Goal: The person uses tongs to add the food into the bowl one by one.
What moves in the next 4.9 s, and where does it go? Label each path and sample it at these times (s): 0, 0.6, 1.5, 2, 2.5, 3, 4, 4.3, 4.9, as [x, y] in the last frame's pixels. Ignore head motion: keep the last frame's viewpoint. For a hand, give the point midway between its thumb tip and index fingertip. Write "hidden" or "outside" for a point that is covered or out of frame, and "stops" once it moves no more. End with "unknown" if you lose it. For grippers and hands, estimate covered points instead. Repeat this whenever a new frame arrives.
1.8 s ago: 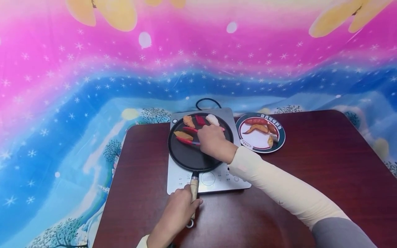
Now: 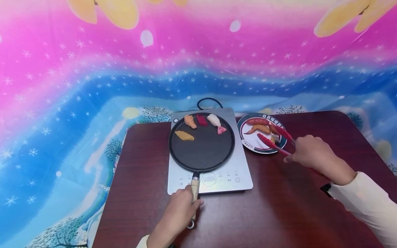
red kitchen tongs: [283, 143] [281, 147] [278, 149] [275, 149] [276, 148] [272, 143] [237, 133] [228, 134] [219, 137]
small yellow and silver sushi piece: [274, 139] [274, 139] [263, 141] [260, 143] [260, 142] [255, 137] [220, 128] [213, 129] [204, 134]
right hand: [292, 163] [288, 162] [289, 162] [288, 162] [289, 160] [284, 156] [249, 141] [241, 144] [231, 145]

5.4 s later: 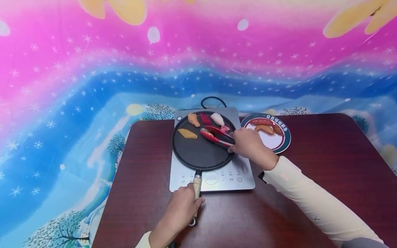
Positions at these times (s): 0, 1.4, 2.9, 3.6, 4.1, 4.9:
red kitchen tongs: [222, 137] [237, 129] [291, 135] [292, 136] [294, 132] [273, 129]
small reddish-brown meat piece: [277, 130] [277, 130] [277, 130] [279, 129] [279, 125] [253, 120]
right hand: [232, 145] [249, 139] [304, 152] [305, 150] [307, 146] [284, 137]

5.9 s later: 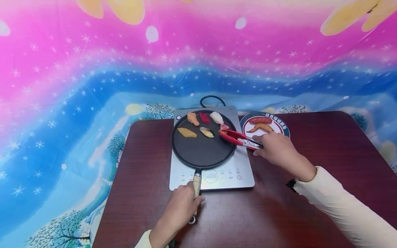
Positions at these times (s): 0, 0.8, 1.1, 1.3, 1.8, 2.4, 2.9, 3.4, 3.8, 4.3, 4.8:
red kitchen tongs: [244, 141] [241, 143] [240, 143] [240, 143] [244, 138] [275, 130] [282, 136] stops
right hand: [256, 147] [253, 150] [253, 151] [253, 152] [257, 148] [290, 140] [299, 150] [299, 147] [297, 143] [295, 145] [293, 146]

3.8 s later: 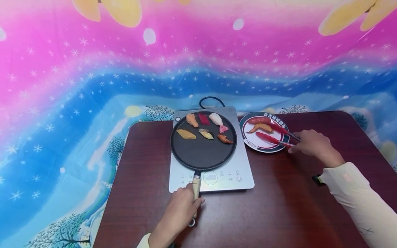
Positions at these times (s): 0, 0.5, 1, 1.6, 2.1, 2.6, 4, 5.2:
red kitchen tongs: [282, 137] [281, 137] [281, 138] [279, 139] [281, 137] [278, 135] [240, 140] [212, 150]
golden chicken wing: [262, 127] [260, 128] [259, 129] [257, 129] [257, 127] [253, 125] [213, 134] [193, 145]
right hand: [297, 143] [294, 145] [293, 146] [292, 147] [294, 146] [292, 143] [254, 148] [228, 157]

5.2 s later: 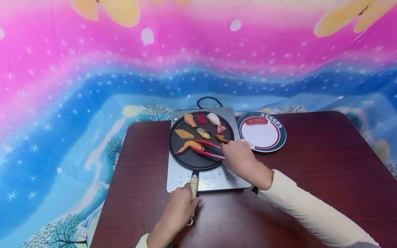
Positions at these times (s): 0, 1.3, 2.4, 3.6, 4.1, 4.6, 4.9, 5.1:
red kitchen tongs: [210, 149] [214, 151] [276, 125] [273, 129] [274, 128] [270, 125] [263, 124] [255, 126]
red sausage: [256, 121] [256, 121] [256, 121] [256, 125] [257, 124] [252, 121] [245, 122] [236, 125]
right hand: [225, 156] [227, 159] [287, 128] [286, 132] [287, 131] [282, 129] [277, 128] [271, 130]

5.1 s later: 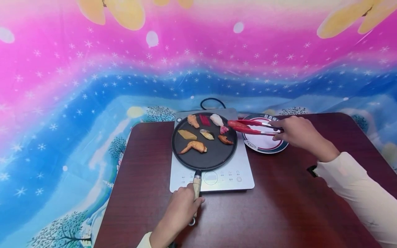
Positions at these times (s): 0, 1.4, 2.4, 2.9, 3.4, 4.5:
red kitchen tongs: [257, 127] [236, 151] [232, 154] [234, 154] [243, 139] [278, 147]
red sausage: [239, 125] [218, 154] [215, 157] stops
right hand: [274, 131] [252, 152] [246, 153] [247, 153] [257, 145] [287, 159]

